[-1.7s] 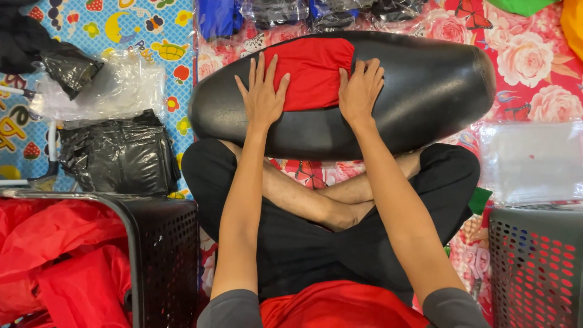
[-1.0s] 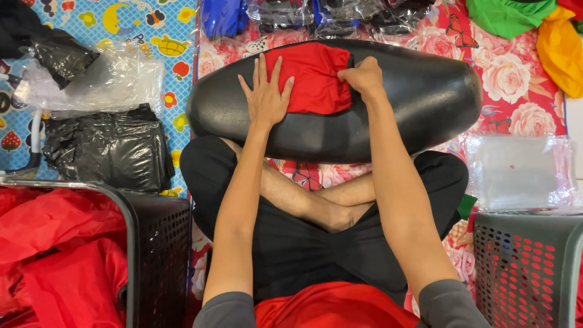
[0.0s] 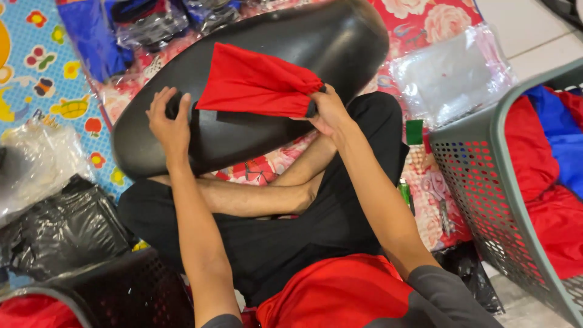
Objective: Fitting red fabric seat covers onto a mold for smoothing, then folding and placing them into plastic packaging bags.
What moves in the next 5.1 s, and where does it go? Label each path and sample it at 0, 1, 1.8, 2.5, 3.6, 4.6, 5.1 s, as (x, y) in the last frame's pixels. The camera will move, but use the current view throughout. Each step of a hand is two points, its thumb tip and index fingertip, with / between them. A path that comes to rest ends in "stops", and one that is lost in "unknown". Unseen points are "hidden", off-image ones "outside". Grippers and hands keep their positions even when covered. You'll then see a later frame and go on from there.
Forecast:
red fabric seat cover: (260, 84) (373, 241) (377, 238) (375, 235) (357, 228) (337, 159) (341, 151)
clear plastic packaging bag: (451, 77) (451, 77) (469, 77) (468, 72) (282, 108) (193, 120) (195, 126)
left hand: (190, 96)/(176, 91) (426, 116)/(447, 82) (411, 79)/(415, 53) (414, 85)/(418, 59) (229, 99)/(219, 65) (258, 148)/(234, 116) (250, 167)/(234, 133)
right hand: (304, 98)/(303, 87) (399, 212)/(391, 208) (397, 217)/(390, 211) (395, 214)/(389, 209) (390, 209)/(379, 209) (373, 175)/(369, 171) (386, 161)/(384, 154)

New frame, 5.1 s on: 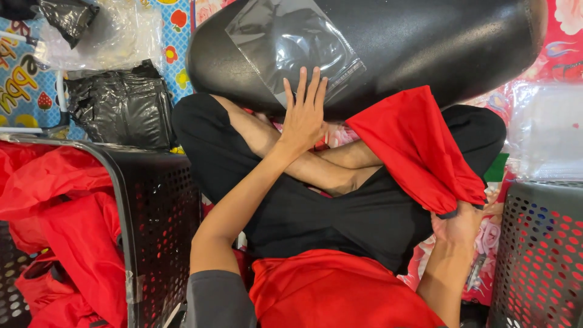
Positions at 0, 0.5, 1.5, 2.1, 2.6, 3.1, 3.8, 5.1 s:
red fabric seat cover: (415, 150) (410, 153) (371, 122) (380, 139) (358, 106) (366, 97) (369, 97) (341, 120)
clear plastic packaging bag: (293, 50) (298, 44) (289, 38) (288, 42) (285, 41) (282, 42) (278, 43) (274, 49)
left hand: (317, 121)/(324, 77) (323, 88)/(326, 79) (309, 81)/(308, 81) (312, 84)/(313, 70) (312, 85)/(311, 61) (301, 84)/(313, 71) (306, 90)/(323, 72) (306, 88)/(312, 84)
right hand: (459, 184)/(462, 176) (454, 187)/(455, 181) (419, 143)/(419, 137) (427, 150)/(425, 160) (407, 116)/(408, 116) (412, 113)/(413, 108) (406, 120)/(409, 111) (373, 122)/(369, 133)

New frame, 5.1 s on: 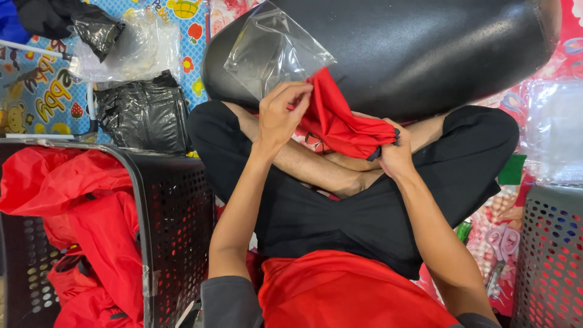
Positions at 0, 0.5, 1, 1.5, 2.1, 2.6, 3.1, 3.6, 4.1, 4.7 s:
red fabric seat cover: (344, 123) (347, 120) (344, 111) (355, 120) (361, 120) (358, 106) (375, 100) (368, 91) (367, 37) (349, 48)
clear plastic packaging bag: (276, 56) (277, 70) (281, 71) (290, 85) (297, 81) (319, 88) (354, 90) (361, 88) (366, 42) (351, 52)
left hand: (308, 93)/(313, 88) (313, 109)/(315, 100) (327, 103)/(328, 99) (338, 115)/(338, 111) (344, 113)/(345, 96) (373, 114)/(376, 109) (380, 130)/(385, 121) (382, 144)/(385, 147) (387, 128)/(391, 134) (357, 112)/(339, 106)
right hand: (376, 124)/(372, 134) (376, 132)/(374, 122) (363, 133)/(368, 114) (369, 127)/(377, 115) (387, 134)/(390, 122) (398, 128)/(395, 120) (407, 128)/(408, 123) (407, 102)/(406, 113) (400, 58)/(379, 62) (379, 66)/(377, 85)

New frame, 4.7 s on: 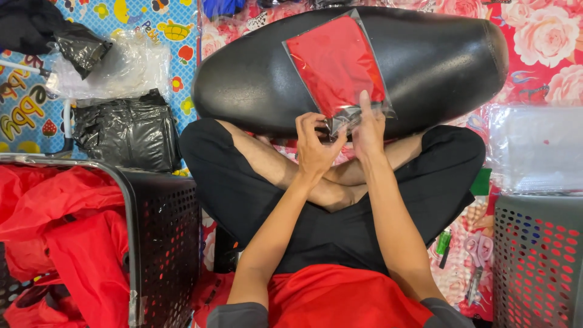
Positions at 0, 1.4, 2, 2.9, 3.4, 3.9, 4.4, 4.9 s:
red fabric seat cover: (335, 66) (330, 62) (330, 63) (330, 64) (337, 61) (335, 56) (332, 57) (331, 52)
clear plastic packaging bag: (336, 69) (331, 67) (331, 70) (331, 69) (338, 65) (336, 59) (333, 59) (332, 55)
left hand: (342, 125)/(326, 118) (329, 118)/(317, 109) (332, 119)/(325, 105) (319, 129)/(322, 130) (345, 112)/(351, 102) (360, 120)/(373, 99) (357, 126)/(364, 107) (361, 126)/(358, 108)
right hand: (362, 84)/(359, 101) (353, 104)/(356, 101) (354, 111)/(359, 107) (356, 109)/(360, 98) (371, 111)/(379, 104) (380, 108)/(383, 107) (335, 104)/(336, 82) (321, 82)/(325, 76)

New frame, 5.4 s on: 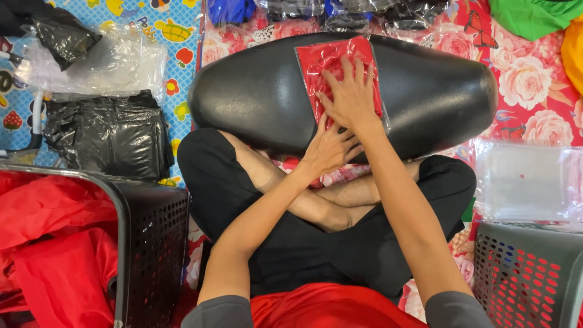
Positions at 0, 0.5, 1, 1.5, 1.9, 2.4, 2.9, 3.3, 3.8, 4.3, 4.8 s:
red fabric seat cover: (339, 78) (337, 80) (339, 88) (345, 91) (350, 93) (390, 47) (423, 8) (419, 10) (427, 6) hidden hidden
clear plastic packaging bag: (340, 81) (339, 82) (339, 94) (344, 94) (348, 101) (528, 9) (424, 18) (418, 20) (426, 11) hidden hidden
left hand: (361, 146)/(363, 137) (363, 148)/(369, 131) (315, 120)/(298, 119) (344, 136)/(328, 136) (336, 135)/(328, 137) (321, 123)/(315, 126) (317, 122)/(311, 126) (315, 121)/(311, 127) (324, 132)/(323, 134) outside outside
right hand: (319, 93)/(325, 71) (315, 84)/(323, 53) (376, 115)/(397, 112) (374, 126)/(378, 129) (370, 126)/(374, 125) outside (441, 7)/(438, 8) (435, 10)/(431, 11) (490, 73)/(519, 66) (489, 148)/(494, 148) (503, 164)/(504, 161)

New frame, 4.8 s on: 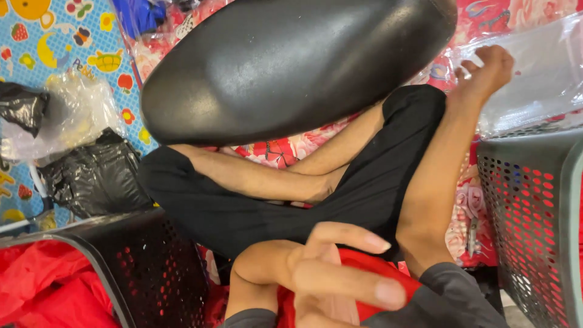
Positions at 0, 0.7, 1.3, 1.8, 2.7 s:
clear plastic packaging bag: (528, 80) (528, 80) (526, 76) (522, 36) (337, 112)
left hand: (401, 320)/(396, 322) (303, 312)/(305, 305) (328, 153)/(332, 147) (320, 137)/(323, 140) (304, 132)/(304, 116)
right hand: (489, 53)/(491, 48) (468, 89)/(478, 85) (482, 90)/(483, 89) (520, 63)/(514, 63) (380, 105)/(404, 89)

